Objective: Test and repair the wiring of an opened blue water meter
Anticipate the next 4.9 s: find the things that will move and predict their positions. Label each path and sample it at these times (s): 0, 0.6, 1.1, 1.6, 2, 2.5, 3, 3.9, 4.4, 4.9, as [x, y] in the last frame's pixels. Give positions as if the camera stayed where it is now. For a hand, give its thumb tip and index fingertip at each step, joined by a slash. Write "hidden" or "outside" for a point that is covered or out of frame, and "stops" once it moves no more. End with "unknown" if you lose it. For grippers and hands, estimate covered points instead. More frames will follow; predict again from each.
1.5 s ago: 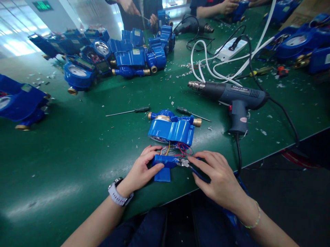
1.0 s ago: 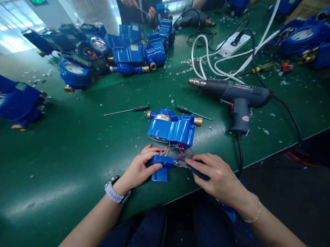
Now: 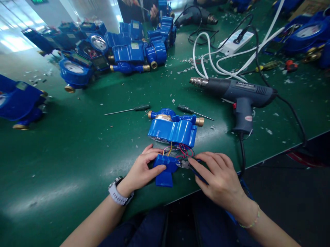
blue-handled cutting pliers: [195, 171] [187, 169] [186, 167] [194, 172] [188, 172] [185, 170] [189, 172] [182, 168] [204, 172] [198, 207]
small blue wired meter module: [166, 169] [165, 170] [165, 169] [169, 172] [170, 173] stops
left hand: [166, 166]/[166, 162] [168, 166]/[167, 162] [168, 166]/[166, 166] [172, 170]/[173, 164] [173, 171]/[173, 165] [171, 170]/[168, 171] [171, 169]/[167, 171] [169, 167]/[163, 170] [174, 173]/[169, 175] [170, 170]/[170, 172]
right hand: [197, 169]/[189, 160] [190, 168]/[182, 158] [188, 164]/[180, 157] [196, 171]/[187, 161] [191, 170]/[182, 160] [187, 168]/[179, 160] [188, 168]/[180, 159] [184, 165]/[176, 155] [198, 173]/[193, 161] [204, 226]/[188, 198]

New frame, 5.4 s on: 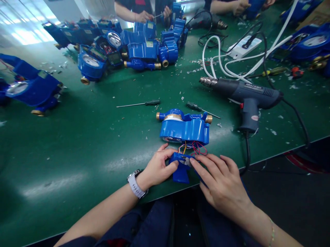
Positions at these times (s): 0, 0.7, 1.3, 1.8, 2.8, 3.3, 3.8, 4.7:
blue-handled cutting pliers: [196, 170] [195, 167] [196, 164] [201, 172] [198, 180] [197, 180] [200, 177] [200, 180]
left hand: [179, 162]/[183, 161] [178, 162]/[183, 162] [179, 160]/[182, 163] [181, 161]/[183, 154] [180, 164]/[181, 159] [179, 163]/[181, 159] [179, 163]/[182, 157] [181, 164]/[182, 160]
right hand: [200, 174]/[190, 160] [202, 169]/[190, 159] [201, 166]/[189, 157] [205, 174]/[193, 161] [201, 184]/[191, 165] [200, 182]/[191, 166] [203, 181]/[193, 162] [204, 182]/[193, 168]

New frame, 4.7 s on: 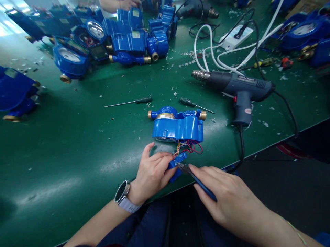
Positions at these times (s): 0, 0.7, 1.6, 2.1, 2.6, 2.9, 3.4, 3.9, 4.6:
right hand: [200, 182]/[188, 168] [201, 176]/[187, 161] [201, 176]/[186, 161] [201, 181]/[186, 164] [198, 180]/[188, 163] [196, 175]/[186, 163] [197, 174]/[187, 160] [195, 175]/[185, 161] [197, 179]/[187, 167]

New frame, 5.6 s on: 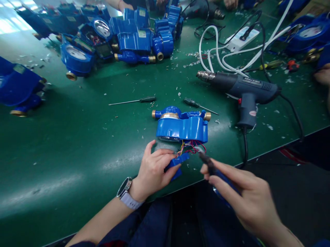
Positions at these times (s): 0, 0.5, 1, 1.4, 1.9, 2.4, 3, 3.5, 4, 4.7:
blue-handled cutting pliers: [217, 174] [201, 172] [195, 170] [194, 169] [193, 170] [193, 169] [191, 194] [200, 172] [200, 169] [205, 162]
right hand: [208, 175]/[199, 160] [202, 172]/[193, 158] [194, 167]/[188, 157] [194, 167]/[188, 157] [193, 167]/[186, 158] [192, 166]/[187, 158] [189, 196]/[179, 185] [199, 171]/[191, 158] [200, 167]/[191, 158] [206, 162]/[198, 154]

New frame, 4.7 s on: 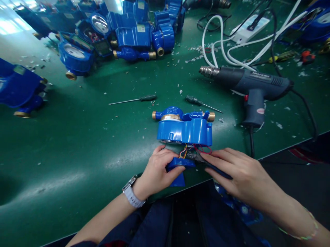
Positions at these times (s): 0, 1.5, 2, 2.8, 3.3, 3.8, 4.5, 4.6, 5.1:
blue-handled cutting pliers: [207, 164] [204, 174] [203, 175] [204, 175] [201, 178] [206, 193] [205, 181] stops
right hand: [208, 164]/[200, 155] [204, 172]/[196, 162] [206, 173]/[196, 162] [200, 175]/[193, 160] [203, 181]/[195, 163] [211, 198]/[200, 192] [207, 187]/[199, 168] [207, 186]/[199, 167] [211, 186]/[199, 168]

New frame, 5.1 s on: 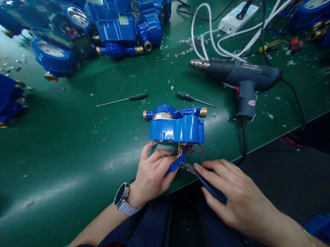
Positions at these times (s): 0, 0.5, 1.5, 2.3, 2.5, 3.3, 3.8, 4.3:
right hand: [206, 183]/[194, 166] [206, 180]/[192, 165] [206, 180]/[193, 167] [204, 181]/[191, 163] [206, 182]/[192, 165] [205, 178]/[191, 160] [210, 178]/[192, 161] [208, 178]/[191, 163]

